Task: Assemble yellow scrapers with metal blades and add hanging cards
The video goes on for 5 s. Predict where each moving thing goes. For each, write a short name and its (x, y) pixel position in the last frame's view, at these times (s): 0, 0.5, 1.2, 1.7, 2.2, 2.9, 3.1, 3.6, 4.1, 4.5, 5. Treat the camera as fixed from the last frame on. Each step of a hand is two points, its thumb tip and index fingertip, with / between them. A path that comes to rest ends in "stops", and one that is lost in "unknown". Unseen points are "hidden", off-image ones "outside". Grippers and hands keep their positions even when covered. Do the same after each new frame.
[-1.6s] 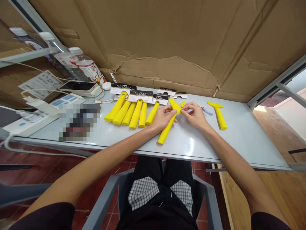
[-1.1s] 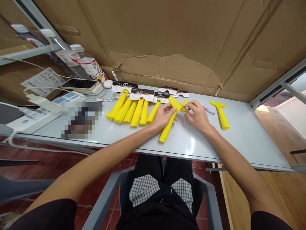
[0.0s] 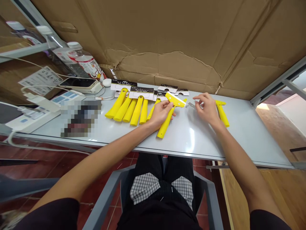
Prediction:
yellow scraper: (169, 118) (167, 117) (167, 117) (167, 118) (169, 116) (172, 111) (172, 109) (170, 117) (172, 119) (171, 120) (172, 123)
left hand: (175, 102)/(175, 105) (176, 108)/(177, 106) (176, 107)/(177, 105) (176, 114)/(174, 94) (175, 115)/(179, 107) (176, 112)/(183, 106) (176, 110)/(182, 106) (179, 107)/(177, 103) (181, 108)/(177, 106) stops
right hand: (197, 103)/(192, 100) (194, 106)/(188, 103) (190, 105)/(185, 106) (194, 105)/(189, 103) (194, 107)/(189, 109) (196, 108)/(190, 110) (196, 108)/(190, 110) (195, 108)/(190, 110) (192, 103)/(189, 102) (189, 103)/(186, 103) (183, 106)/(182, 107)

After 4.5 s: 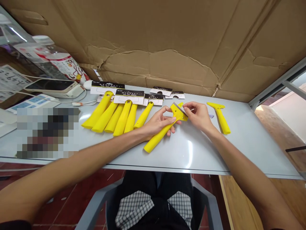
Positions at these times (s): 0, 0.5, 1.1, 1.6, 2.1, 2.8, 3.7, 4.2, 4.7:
small clear-handled screwdriver: (208, 115) (208, 115) (208, 115) (208, 115) (208, 115) (208, 115) (200, 111) (199, 110) (186, 110)
left hand: (179, 118)/(171, 114) (179, 116)/(172, 114) (180, 119)/(172, 117) (181, 119)/(172, 117) (181, 120)/(173, 118) (181, 119)/(172, 117) (173, 113)/(168, 111) stops
right hand: (185, 108)/(182, 108) (179, 112)/(177, 114) (177, 113)/(177, 110) (178, 114)/(178, 110) (177, 115)/(180, 110) (177, 114)/(180, 111) (202, 111)/(202, 109) (199, 105)/(197, 106) (185, 111)/(182, 111)

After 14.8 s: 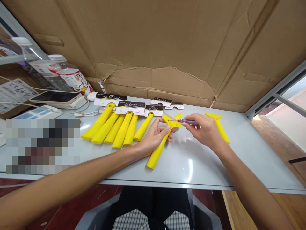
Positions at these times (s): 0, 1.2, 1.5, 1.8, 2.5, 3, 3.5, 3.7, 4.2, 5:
yellow scraper: (162, 142) (162, 143) (162, 144) (162, 144) (162, 144) (162, 144) (162, 143) (160, 142) (159, 139) (156, 129)
left hand: (174, 125)/(167, 124) (175, 125)/(167, 125) (176, 127)/(168, 126) (176, 128)/(168, 127) (176, 127)/(167, 126) (176, 128)/(168, 127) (174, 128)/(171, 127) (171, 126)/(173, 126) (171, 125)/(172, 127) (160, 113)/(159, 117)
right hand: (184, 122)/(184, 123) (184, 122)/(188, 124) (184, 122)/(190, 124) (185, 122)/(190, 125) (185, 124)/(188, 128) (185, 124)/(188, 130) (187, 125)/(186, 128) (192, 122)/(193, 125) (193, 120)/(195, 122) (164, 101)/(171, 103)

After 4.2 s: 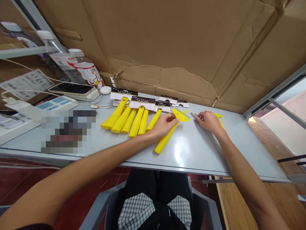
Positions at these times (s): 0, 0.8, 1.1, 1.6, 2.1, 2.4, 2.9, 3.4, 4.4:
yellow scraper: (169, 132) (166, 123) (166, 122) (166, 108) (169, 98) (171, 104) (178, 111) (182, 119) (188, 125)
black and white hanging card: (168, 100) (168, 98) (181, 97) (195, 114) (187, 129) (184, 129) (185, 129) (187, 122) (189, 113)
left hand: (180, 120)/(180, 122) (170, 109)/(169, 113) (171, 109)/(169, 113) (167, 95)/(165, 98) (169, 85)/(165, 90) (171, 92)/(169, 95) (178, 104)/(170, 95) (180, 102)/(173, 103) (186, 113)/(181, 103)
right hand: (197, 117)/(198, 119) (170, 99)/(177, 101) (184, 98)/(191, 99) (203, 117)/(203, 117) (195, 131)/(199, 131) (192, 130)/(197, 130) (191, 124)/(196, 125) (194, 121)/(199, 124) (190, 127)/(193, 114)

